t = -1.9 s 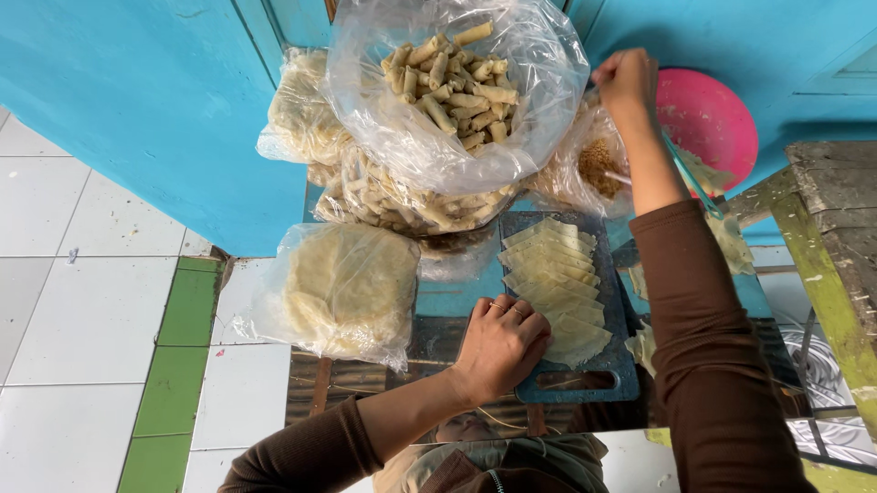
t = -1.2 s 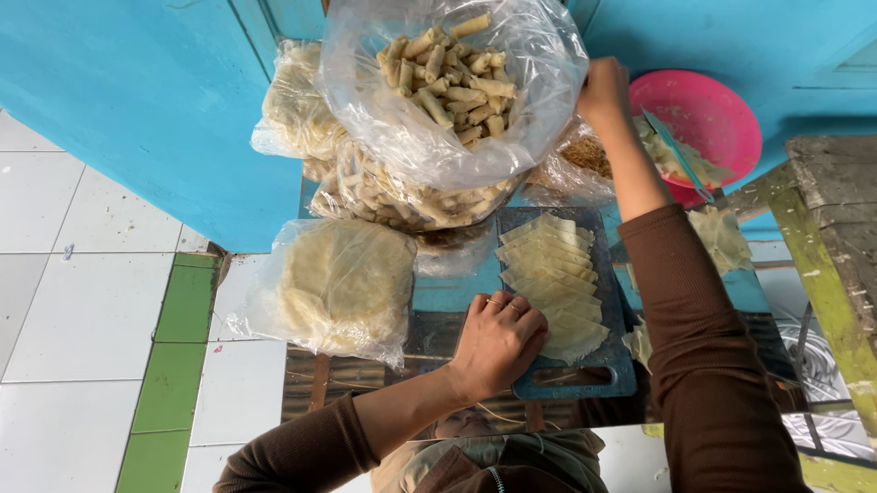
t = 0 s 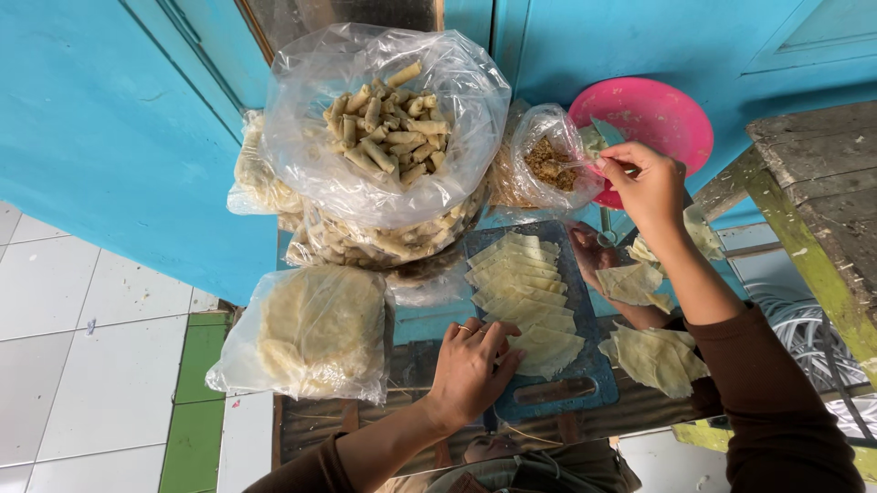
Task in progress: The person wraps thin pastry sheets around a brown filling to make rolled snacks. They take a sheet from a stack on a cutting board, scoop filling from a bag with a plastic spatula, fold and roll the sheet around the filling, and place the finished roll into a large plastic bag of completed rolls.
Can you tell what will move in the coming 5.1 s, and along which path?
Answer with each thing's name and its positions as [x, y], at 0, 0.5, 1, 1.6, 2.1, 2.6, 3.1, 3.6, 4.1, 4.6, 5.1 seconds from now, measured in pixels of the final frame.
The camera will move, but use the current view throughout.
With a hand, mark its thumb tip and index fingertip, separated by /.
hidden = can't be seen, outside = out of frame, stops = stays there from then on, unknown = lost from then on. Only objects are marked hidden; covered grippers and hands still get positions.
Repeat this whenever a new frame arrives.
small clear plastic spoon: [573, 164] [574, 163] [580, 155] [578, 162] [575, 162] [579, 153] [605, 253] [578, 345] [578, 349] [577, 341] [610, 235]
left hand: [519, 353]/[517, 335] [518, 357]/[516, 334] [517, 358]/[516, 334] [518, 358]/[517, 333] [517, 357]/[515, 330] [517, 357]/[517, 334] [523, 361]/[526, 335] [548, 374]/[523, 321] [556, 366]/[528, 317] [556, 368]/[527, 318] [518, 360]/[522, 328]
right hand: [602, 159]/[605, 152] [611, 157]/[610, 150] [626, 148]/[626, 142] [619, 154]/[616, 147] [613, 156]/[611, 149] [631, 149]/[629, 143] [673, 257]/[670, 248] [640, 349]/[635, 336] [646, 353]/[641, 341] [655, 352]/[651, 342] [682, 247]/[682, 238]

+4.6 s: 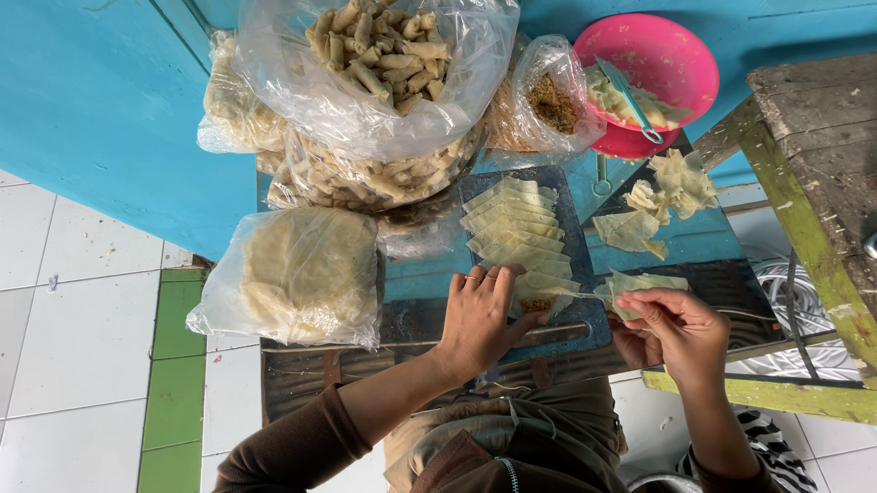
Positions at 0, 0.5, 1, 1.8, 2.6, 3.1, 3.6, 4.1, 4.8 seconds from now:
small clear plastic spoon: [565, 293] [604, 187] [578, 123] stops
left hand: [544, 318]/[517, 270] [507, 310]/[512, 279] [526, 326]/[524, 284] [521, 322]/[523, 314] [527, 309]/[525, 298] [518, 306]/[521, 299] [531, 312]/[521, 294] [528, 307]/[521, 295] [525, 298]/[517, 295]
right hand: [639, 304]/[636, 294] [674, 199]/[675, 190] [573, 260]/[578, 252] [549, 315]/[555, 290] [544, 312]/[539, 301] [550, 303]/[549, 293] [552, 308]/[547, 294] [548, 298]/[547, 292] [544, 308]/[547, 295]

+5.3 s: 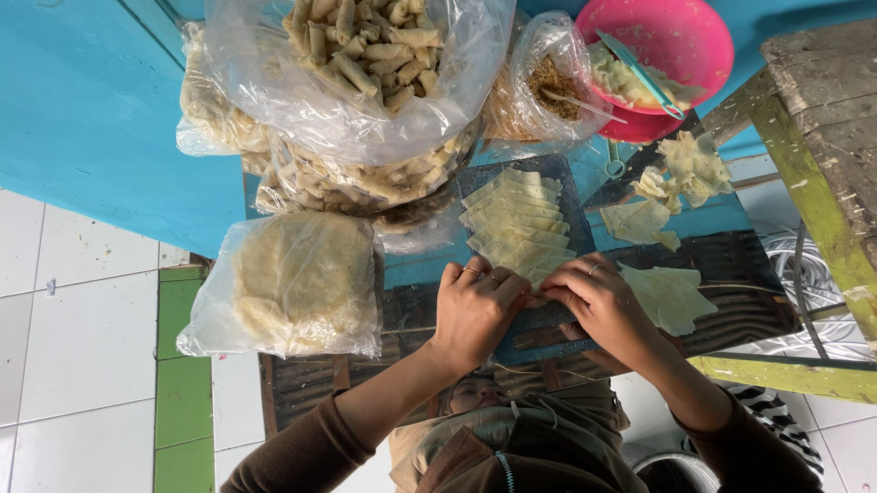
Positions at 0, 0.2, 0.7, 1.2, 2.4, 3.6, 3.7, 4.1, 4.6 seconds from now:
thin pastry sheet / roll: [536, 293] [533, 293] [534, 282] [530, 275] [560, 232] [529, 272] stops
small pastry scrap: hidden hidden hidden hidden hidden hidden hidden [566, 271] [641, 229]
left hand: [529, 298]/[520, 291] [529, 294]/[518, 284] [520, 282]/[523, 276] [531, 287]/[517, 264] [534, 291]/[516, 255] [533, 289]/[527, 263] stops
right hand: [552, 293]/[550, 282] [547, 291]/[549, 281] [548, 279]/[548, 269] [561, 296]/[543, 266] [586, 234]/[573, 223] [557, 288]/[554, 283] [560, 289]/[560, 283] [582, 269]/[578, 260] [660, 231]/[663, 217]

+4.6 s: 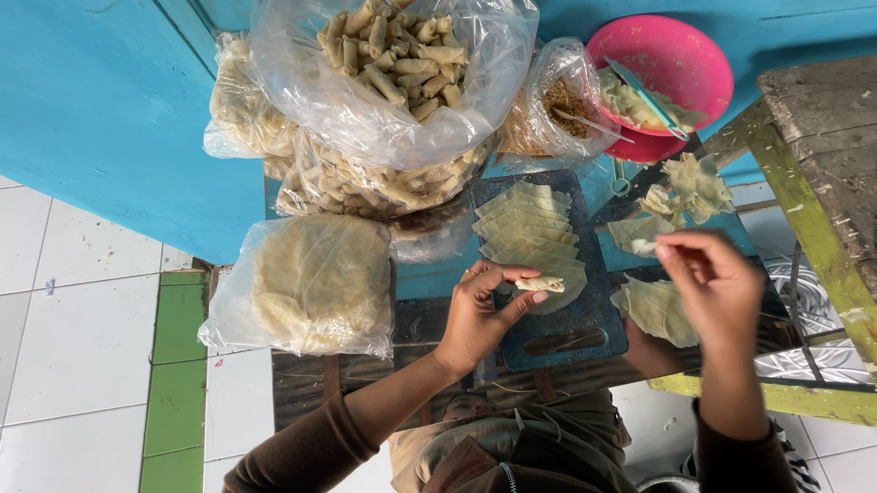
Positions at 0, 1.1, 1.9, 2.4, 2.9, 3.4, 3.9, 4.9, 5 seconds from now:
small clear plastic spoon: [591, 123] [591, 123] [586, 124] [579, 127] [585, 121] [573, 131] [577, 128] [569, 138] [569, 137]
thin pastry sheet / roll: [540, 283] [520, 31] [400, 58] stops
left hand: [544, 299]/[539, 275] [542, 300]/[527, 258] [526, 296]/[516, 290] [524, 302]/[515, 286] [518, 303]/[513, 286] [513, 312]/[511, 298] [510, 317]/[503, 301] [515, 315]/[507, 297] [513, 314]/[506, 294]
right hand: [663, 248]/[665, 235] [563, 36]/[567, 11] [602, 141]/[611, 128] [604, 149]/[614, 141] [613, 131]/[618, 133] [602, 137]/[605, 132] [613, 132]/[610, 125] [583, 151]/[584, 142] [582, 151]/[582, 140]

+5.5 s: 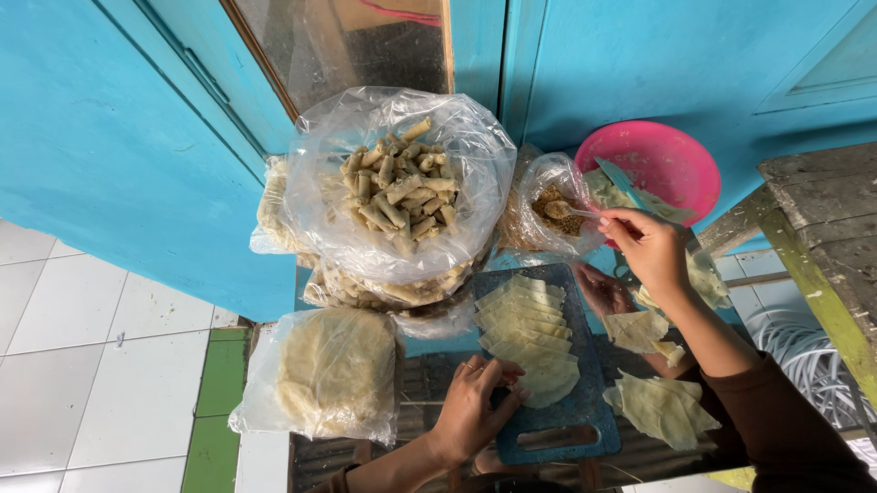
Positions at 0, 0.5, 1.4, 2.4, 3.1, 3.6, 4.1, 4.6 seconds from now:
small clear plastic spoon: [575, 212] [593, 316] [567, 385] [575, 230] stops
left hand: [523, 394]/[518, 376] [529, 392]/[517, 353] [550, 383]/[515, 339] [536, 382]/[533, 349] [537, 389]/[532, 384] [539, 400]/[541, 390] [535, 390]/[534, 383] [529, 382]/[535, 373]
right hand: [609, 221]/[603, 210] [650, 329]/[642, 316] [622, 399]/[611, 387] [598, 235]/[602, 209] [582, 366]/[590, 358] [571, 374]/[578, 357] [555, 407]/[555, 384] [559, 373]/[558, 360]

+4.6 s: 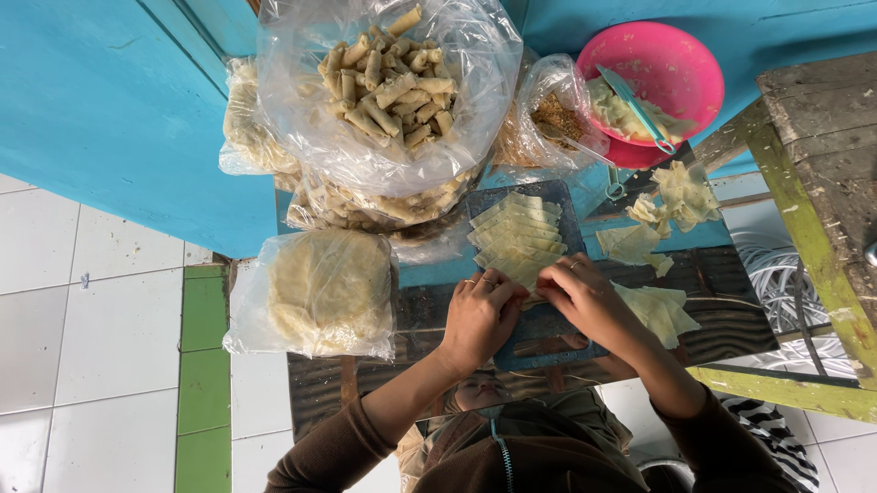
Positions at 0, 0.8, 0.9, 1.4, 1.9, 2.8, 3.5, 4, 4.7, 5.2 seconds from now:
small clear plastic spoon: [575, 144] [575, 144] [575, 144] [575, 144] [575, 144] [575, 144] [574, 136] [564, 141] [580, 199] [554, 278]
thin pastry sheet / roll: [533, 285] [534, 288] [534, 290] [529, 285] [527, 277] [516, 43] hidden hidden hidden hidden
left hand: [517, 302]/[522, 294] [525, 291]/[510, 290] [523, 289]/[508, 283] [520, 286]/[515, 282] [519, 291]/[509, 276] [520, 290]/[510, 286] [512, 289]/[508, 276] [511, 293]/[506, 278] [518, 294]/[503, 264] [521, 296]/[502, 259]
right hand: [545, 293]/[545, 281] [542, 293]/[554, 286] [545, 289]/[558, 278] [542, 284]/[543, 275] [562, 294]/[541, 270] [546, 70]/[553, 56] [594, 151]/[599, 141] [583, 152]/[588, 144] [618, 222]/[616, 210] [586, 289]/[586, 277]

